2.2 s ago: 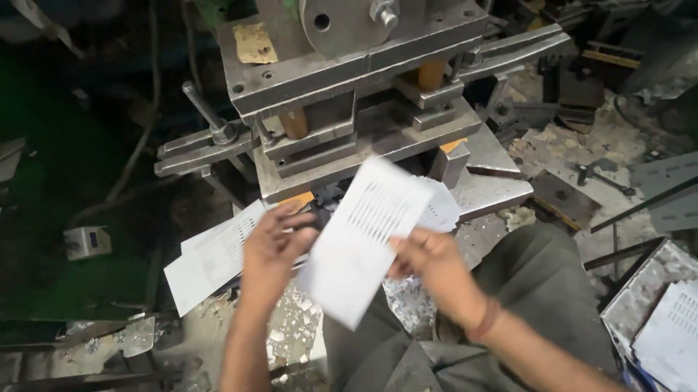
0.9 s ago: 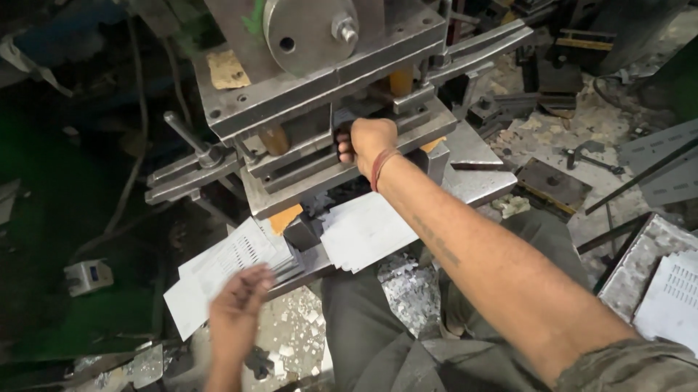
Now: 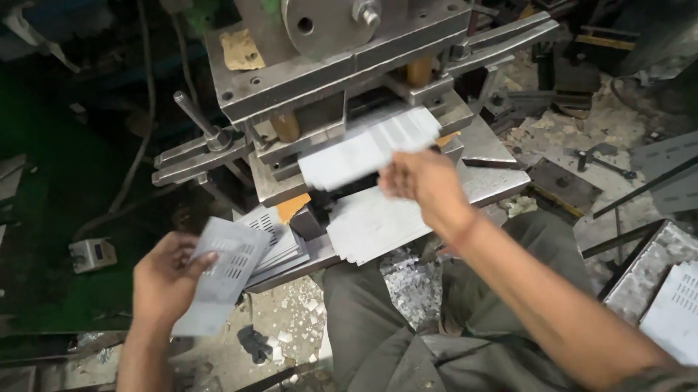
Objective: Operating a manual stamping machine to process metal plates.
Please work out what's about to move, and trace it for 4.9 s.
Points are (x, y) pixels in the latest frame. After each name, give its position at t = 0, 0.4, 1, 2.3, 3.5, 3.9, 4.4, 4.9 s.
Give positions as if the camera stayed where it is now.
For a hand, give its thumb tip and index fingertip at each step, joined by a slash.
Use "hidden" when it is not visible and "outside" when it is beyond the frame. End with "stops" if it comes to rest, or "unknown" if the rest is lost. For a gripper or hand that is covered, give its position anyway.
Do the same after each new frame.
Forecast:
slotted grey metal plate: (369, 149) (393, 219) (393, 219) (393, 219) hidden hidden hidden hidden
slotted grey metal plate: (220, 277) (315, 278) (371, 128) hidden (398, 220) stops
slotted grey metal plate: hidden (235, 258) (235, 258) (235, 258) (241, 257) (246, 255) (238, 259) (326, 272)
left hand: (212, 258)/(200, 244) (304, 246)/(297, 234) (299, 256)/(288, 225) (258, 284)/(242, 218) (253, 283)/(241, 229) (269, 272)/(247, 223) (241, 257)/(222, 213) (280, 255)/(266, 220)
right hand: (396, 153)/(392, 162) (394, 264)/(392, 266) (394, 128)/(387, 129) (382, 121)/(366, 124) (409, 266)/(415, 277) (409, 275)/(415, 285) (410, 283)/(409, 294) (347, 290)/(349, 295)

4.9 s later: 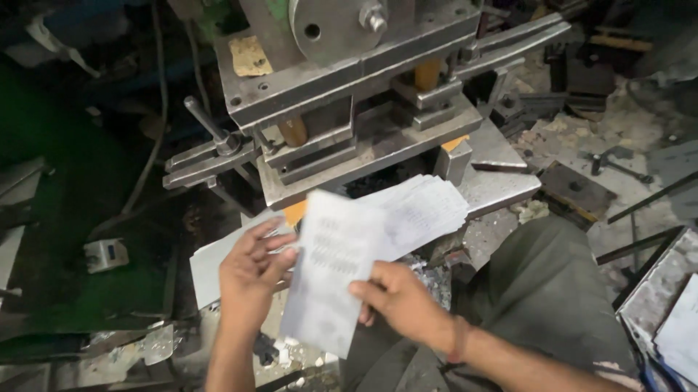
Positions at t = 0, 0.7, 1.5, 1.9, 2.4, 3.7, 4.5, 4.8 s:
slotted grey metal plate: (333, 272) hidden hidden hidden (409, 212) (397, 222) stops
slotted grey metal plate: (227, 261) (227, 261) (227, 261) (227, 261) (253, 246) hidden hidden hidden
left hand: (290, 255)/(276, 220) (327, 320)/(319, 294) (307, 295)/(303, 275) (280, 270)/(263, 219) (270, 275)/(251, 221) (312, 283)/(302, 249) (279, 270)/(256, 220) (274, 271)/(258, 225)
right hand: (355, 290)/(357, 296) (404, 121)/(388, 116) (389, 120)/(375, 118) (391, 119)/(376, 123) (440, 220)/(440, 235) (396, 117)/(387, 113) (392, 124)/(377, 124) (395, 115)/(381, 121)

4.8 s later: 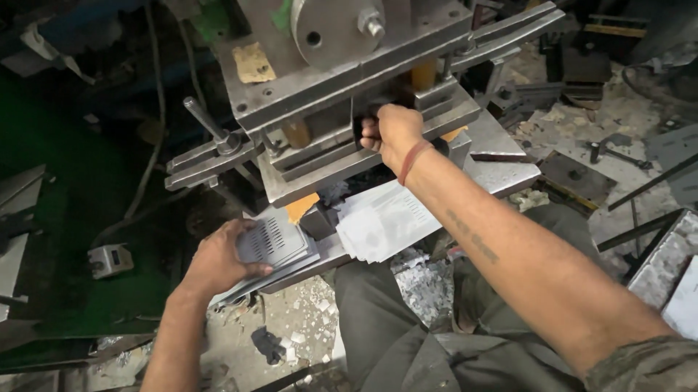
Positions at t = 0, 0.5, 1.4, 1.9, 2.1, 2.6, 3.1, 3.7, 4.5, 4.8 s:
slotted grey metal plate: (253, 250) (235, 251) (393, 147) (372, 116) hidden hidden hidden hidden (422, 205) (422, 205)
left hand: (270, 273)/(252, 229) (264, 281)/(230, 208) (313, 266)/(304, 234) (320, 289)/(312, 257) (318, 297)/(310, 267) (326, 300)/(318, 272) (282, 274)/(275, 251) (277, 272)/(250, 225) (275, 254)/(241, 208) (273, 257)/(237, 221)
right hand: (383, 112)/(370, 118) (429, 231)/(432, 249) (419, 138)/(417, 146) (390, 127)/(381, 129) (386, 121)/(374, 112) (386, 114)/(372, 115) (381, 118)/(368, 118) (388, 113)/(369, 123) (426, 260)/(426, 265) (428, 265)/(427, 271)

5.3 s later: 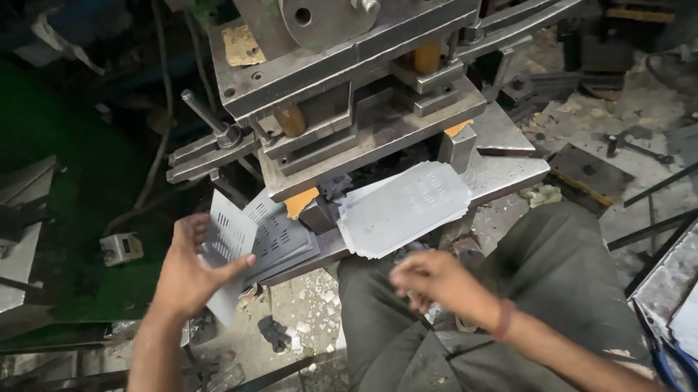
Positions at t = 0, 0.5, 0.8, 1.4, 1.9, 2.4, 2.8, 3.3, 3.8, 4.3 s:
slotted grey metal plate: (227, 255) (359, 213) (378, 108) hidden hidden hidden (355, 113) (385, 206) stops
slotted grey metal plate: (265, 236) (265, 236) (265, 236) (265, 236) (265, 236) (265, 236) (236, 233) (338, 254) (380, 119) hidden
left hand: (254, 261)/(205, 219) (289, 266)/(254, 233) (333, 282)/(310, 246) (356, 304)/(340, 276) (365, 306)/(349, 279) (262, 239)/(248, 220) (263, 246)/(227, 214) (318, 245)/(312, 235) (307, 264)/(294, 236) (328, 284)/(317, 259)
right hand: (394, 274)/(395, 274) (394, 218)/(381, 209) (403, 119)/(397, 123) (393, 97)/(383, 96) (390, 106)/(377, 104) (393, 111)/(378, 110) (391, 116)/(382, 126) (404, 257)/(399, 260) (409, 124)/(405, 128) (395, 100)/(386, 99)

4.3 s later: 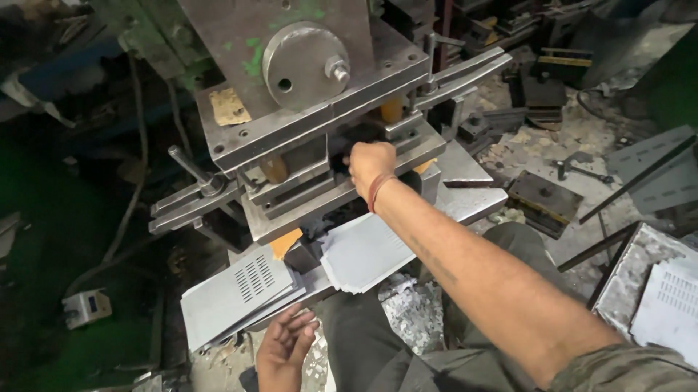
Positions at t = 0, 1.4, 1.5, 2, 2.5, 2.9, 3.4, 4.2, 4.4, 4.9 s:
slotted grey metal plate: hidden (314, 192) (336, 215) (362, 255) (362, 255) (362, 255) (362, 255) (362, 255) hidden hidden
slotted grey metal plate: (236, 296) (221, 294) (209, 307) (340, 293) (350, 148) hidden hidden (342, 188) (375, 236) (370, 256)
slotted grey metal plate: hidden hidden (230, 300) (230, 300) (230, 300) (230, 300) (230, 290) (211, 331) (245, 336) (359, 224)
left hand: (311, 335)/(299, 310) (244, 323)/(213, 277) (235, 329)/(189, 282) (348, 294)/(313, 261) (315, 317)/(279, 278) (325, 327)/(295, 287) (256, 312)/(229, 265) (193, 327)/(187, 316) (218, 326)/(212, 314) (284, 279)/(267, 253)
right hand: (362, 153)/(354, 152) (363, 185)/(362, 197) (392, 224)/(378, 220) (369, 303)/(357, 299) (362, 157)/(357, 159) (358, 152)/(346, 153) (355, 159)/(342, 161) (376, 189)/(367, 188) (412, 244)/(404, 254) (394, 219)/(382, 217)

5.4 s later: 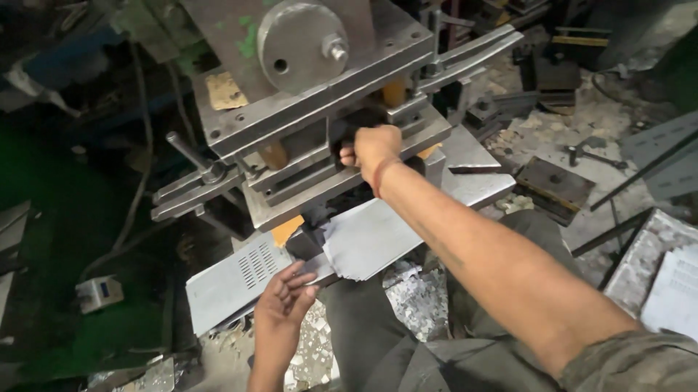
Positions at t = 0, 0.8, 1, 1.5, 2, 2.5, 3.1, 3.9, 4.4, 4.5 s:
slotted grey metal plate: (238, 280) (238, 280) (238, 280) (238, 280) (238, 280) (238, 280) (234, 276) (305, 341) (348, 159) (353, 133)
left hand: (314, 294)/(302, 264) (317, 309)/(306, 281) (322, 307)/(311, 280) (323, 310)/(312, 283) (230, 273)/(217, 251) (265, 304)/(241, 250) (258, 311)/(224, 253) (295, 347)/(284, 320) (297, 348)/(283, 321) (302, 348)/(288, 323)
right hand: (363, 140)/(351, 137) (362, 136)/(349, 136) (361, 136)/(348, 136) (356, 136)/(344, 140) (366, 133)/(354, 138) (364, 128)/(353, 135) (421, 258)/(423, 275) (347, 342)/(340, 346) (380, 155)/(376, 160) (373, 142)/(358, 146)

